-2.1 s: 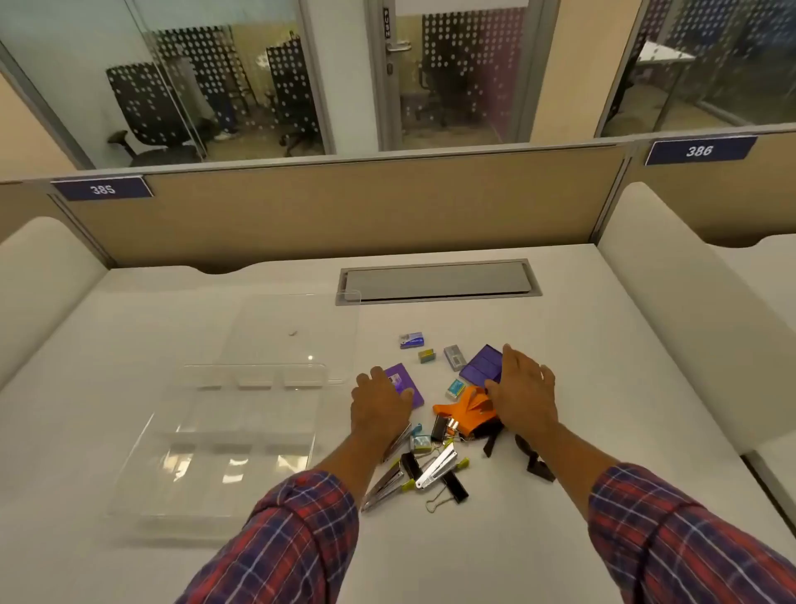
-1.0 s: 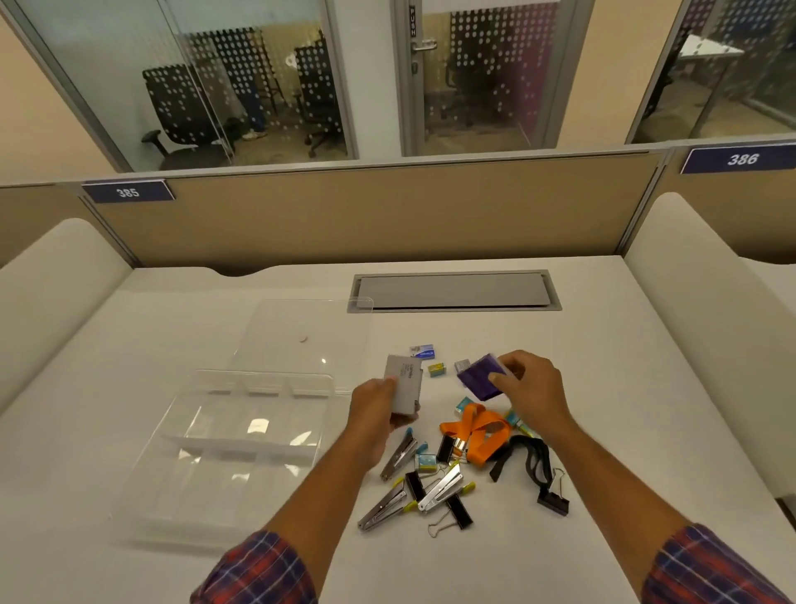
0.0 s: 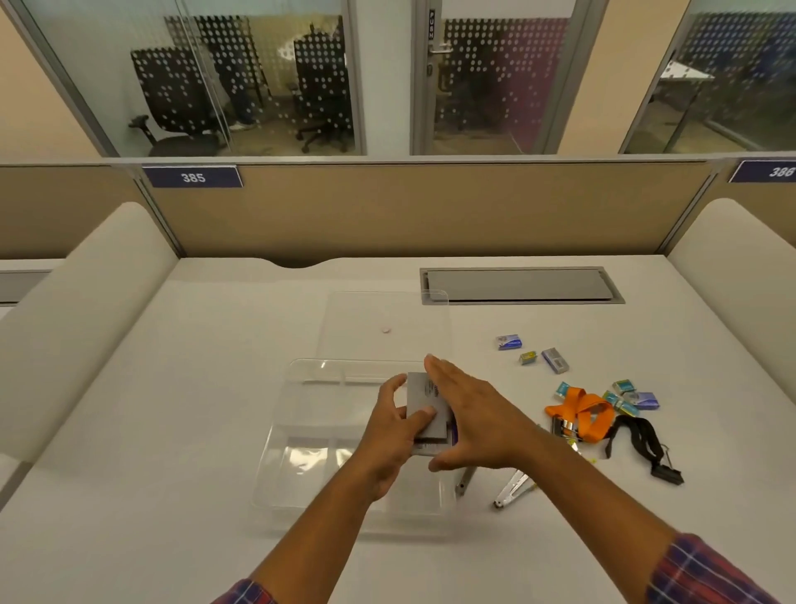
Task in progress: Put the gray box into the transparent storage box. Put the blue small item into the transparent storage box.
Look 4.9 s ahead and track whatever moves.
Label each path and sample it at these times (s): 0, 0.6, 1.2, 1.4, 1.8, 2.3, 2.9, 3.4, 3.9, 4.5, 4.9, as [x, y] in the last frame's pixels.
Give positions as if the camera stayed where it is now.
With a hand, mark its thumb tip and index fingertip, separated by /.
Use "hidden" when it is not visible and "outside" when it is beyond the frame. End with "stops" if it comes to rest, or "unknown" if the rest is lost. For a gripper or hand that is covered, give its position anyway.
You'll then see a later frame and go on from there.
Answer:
gray and purple flat box: [425, 405] [405, 411] [411, 397] stops
purple flat box: [434, 446] [418, 436] [413, 425] hidden hidden hidden [435, 409] stops
blue and white eraser: [509, 341] [509, 341] [509, 341] [509, 341] [509, 341] [509, 341] [509, 341] [519, 344] [511, 360] hidden hidden
blue and gray eraser: [555, 360] [555, 360] [555, 360] [555, 360] [555, 360] [555, 360] [555, 360] [552, 358] [560, 345] [676, 380] [675, 412]
left hand: [430, 407]/[412, 377] [403, 412]/[397, 382] [380, 403]/[381, 388] [381, 406]/[381, 394] [384, 406]/[380, 395] [408, 406]/[386, 365] [524, 370]/[511, 338] [516, 355]/[520, 331] [511, 364]/[513, 345] [527, 369]/[529, 370] [559, 393]/[560, 384]
right hand: [427, 463]/[428, 361] [401, 452]/[403, 376] [416, 429]/[412, 377] [416, 426]/[412, 385] [418, 435]/[421, 402] [432, 414]/[441, 367] [551, 380]/[570, 350] [554, 364]/[557, 343] [563, 350]/[557, 337] [673, 362]/[667, 365] [658, 412]/[657, 389]

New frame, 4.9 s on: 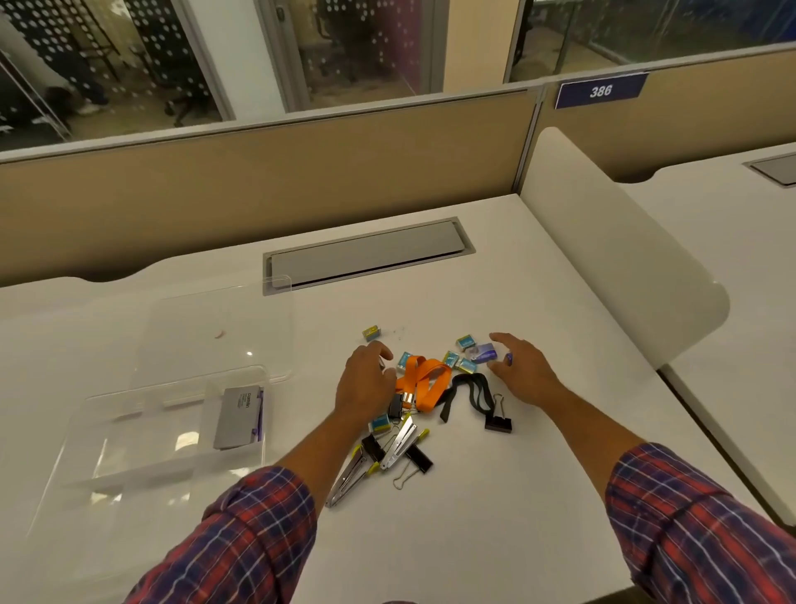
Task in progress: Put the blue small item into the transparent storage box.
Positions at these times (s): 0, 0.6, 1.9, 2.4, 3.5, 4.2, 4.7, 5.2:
blue and white eraser: hidden [350, 391] hidden hidden [193, 407] [112, 403] [179, 407] [178, 409]
blue and gray eraser: [509, 359] [494, 352] [512, 382] [525, 372] [254, 390] [164, 445] [180, 427] [180, 427]
blue and white eraser: [483, 354] [504, 361] [500, 374] [508, 363] [252, 392] [167, 453] [180, 447] [180, 447]
orange lanyard strap: [424, 381] [424, 381] hidden [386, 368] [401, 394] stops
left hand: [389, 369]/[390, 358] [361, 398]/[359, 390] [430, 379]/[427, 360] [442, 376]/[438, 362] [183, 412]/[187, 397] [110, 417]/[103, 394] [155, 428]/[160, 414] [178, 423]/[180, 392]
right hand: [491, 364]/[492, 340] [497, 365]/[504, 359] [502, 381]/[499, 371] [508, 368]/[504, 360] [231, 410]/[240, 388] [154, 456]/[152, 415] [226, 420]/[217, 400] [221, 440]/[230, 393]

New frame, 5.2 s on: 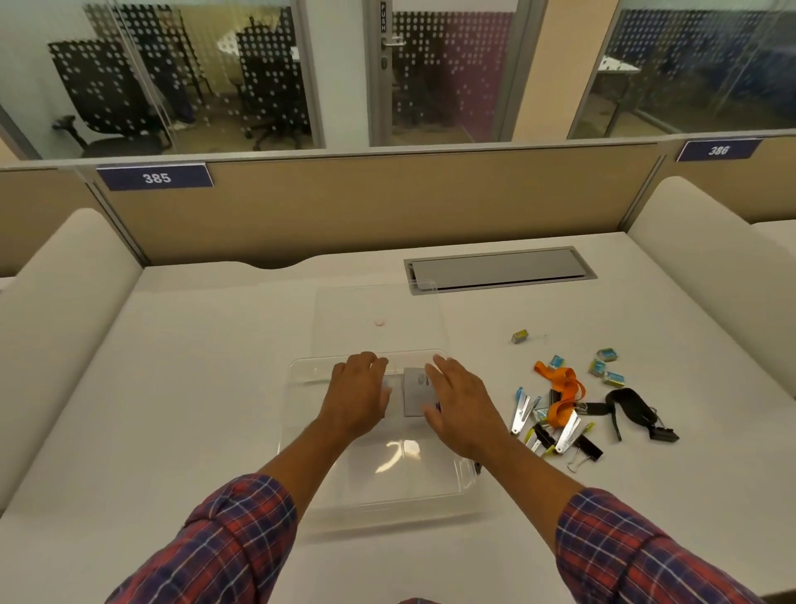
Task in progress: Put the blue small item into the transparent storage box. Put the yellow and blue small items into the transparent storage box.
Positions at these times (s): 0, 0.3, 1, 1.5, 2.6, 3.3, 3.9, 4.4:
small yellow and blue box: [556, 362] [556, 362] [556, 362] hidden hidden [521, 327] hidden hidden
small yellow and blue box: [606, 355] [606, 355] [606, 355] [606, 355] [608, 354] [622, 339] hidden hidden
small yellow and blue box: [614, 379] [614, 379] [614, 379] [613, 379] hidden [637, 357] [623, 361] [614, 364]
left hand: [388, 387]/[383, 362] [445, 384]/[432, 348] [560, 359]/[551, 343] [569, 365]/[559, 347] [533, 344]/[518, 322] [537, 323]/[532, 318] [550, 412]/[542, 394] [551, 414]/[542, 399]
right hand: [427, 406]/[431, 367] [460, 396]/[473, 358] [622, 378]/[624, 363] [610, 379]/[615, 379] [614, 360]/[608, 342] [628, 332]/[617, 332] [600, 368]/[605, 354] [599, 367]/[603, 361]

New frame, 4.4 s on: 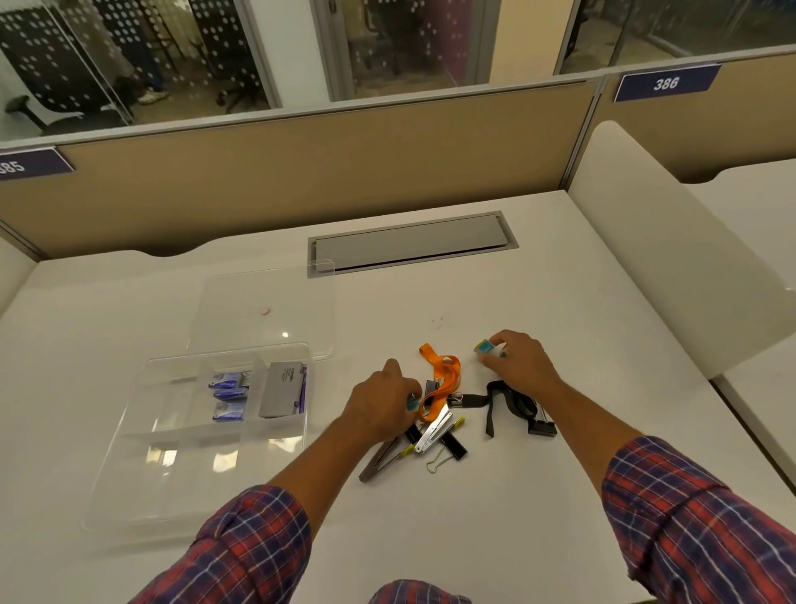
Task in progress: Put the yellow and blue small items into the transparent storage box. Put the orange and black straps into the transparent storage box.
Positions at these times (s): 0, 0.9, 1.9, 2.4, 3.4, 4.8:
small yellow and blue box: hidden [313, 407] [94, 382] hidden hidden hidden
small yellow and blue box: [485, 347] [386, 354] hidden hidden hidden hidden
small yellow and blue box: [500, 350] [401, 370] hidden hidden hidden hidden
small yellow and blue box: [412, 402] [323, 381] hidden hidden hidden hidden
orange lanyard strap: [440, 377] [440, 377] [440, 377] [440, 377] [440, 377] [444, 358]
black lanyard strap: [507, 401] [507, 401] [507, 401] [507, 401] [507, 401] [485, 382]
left hand: [417, 408]/[414, 391] [315, 377]/[332, 369] [94, 384]/[105, 366] [142, 400]/[151, 359] [214, 398]/[206, 360] [444, 374]/[443, 375]
right hand: [481, 354]/[492, 345] [374, 358]/[371, 357] [163, 416]/[154, 412] [163, 403]/[167, 387] [256, 410]/[289, 358] [485, 402]/[513, 397]

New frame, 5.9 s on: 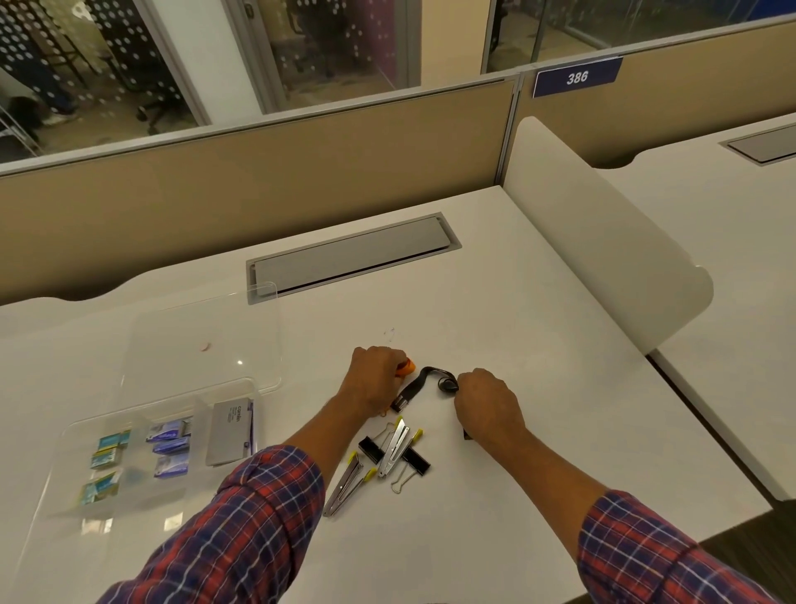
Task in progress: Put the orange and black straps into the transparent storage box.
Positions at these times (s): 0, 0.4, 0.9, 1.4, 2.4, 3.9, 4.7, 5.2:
orange lanyard strap: [404, 369] [402, 373] [390, 360] [389, 359] [197, 394] [73, 528] [92, 514] [108, 511]
black lanyard strap: [433, 380] [422, 374] [411, 366] [413, 364] [253, 388] [100, 552] stops
left hand: [394, 373]/[395, 378] [409, 387]/[399, 378] [384, 373]/[384, 363] [378, 365]/[377, 368] [186, 395]/[177, 388] [50, 563]/[32, 545] [84, 551]/[60, 551] [97, 560]/[73, 549]
right hand: [472, 394]/[466, 398] [425, 369]/[440, 383] [405, 377]/[422, 371] [427, 373]/[430, 374] [256, 392]/[244, 401] [102, 510]/[104, 511] [124, 513]/[130, 509] [125, 513]/[136, 500]

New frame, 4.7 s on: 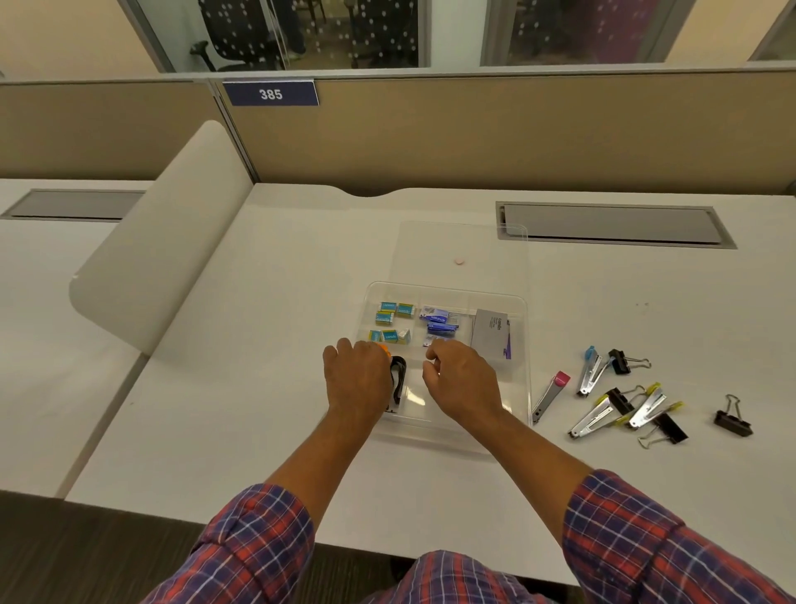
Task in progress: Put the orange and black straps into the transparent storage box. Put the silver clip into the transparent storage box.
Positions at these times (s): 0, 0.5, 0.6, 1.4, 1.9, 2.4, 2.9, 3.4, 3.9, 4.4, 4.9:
orange lanyard strap: [384, 354] [390, 357] [391, 355] [370, 379] stops
silver stapler with pink tip: [550, 396] [550, 396] [550, 396] hidden hidden [585, 376] [559, 345] [459, 326] [418, 353] [466, 354] [509, 391]
silver stapler with yellow tip: [650, 408] [650, 408] [650, 408] [650, 408] [650, 408] [657, 390] [662, 375] [543, 366] [469, 384] [481, 400] hidden
left hand: [382, 376]/[370, 368] [385, 388]/[372, 372] [389, 375]/[375, 368] [506, 360]/[483, 320] [555, 400]/[554, 400] [560, 390]/[572, 394] [552, 354]/[559, 340] [466, 330]/[470, 327] [427, 358]/[422, 355] [475, 365]/[462, 357] [517, 399]/[498, 381]
right hand: [426, 360]/[430, 359] [430, 360]/[435, 355] [429, 364]/[434, 350] [510, 370]/[526, 331] [647, 402]/[683, 398] [648, 394]/[667, 402] [654, 376]/[665, 380] [531, 351]/[540, 351] [471, 379]/[476, 377] [516, 362]/[503, 352] [555, 376]/[554, 361]

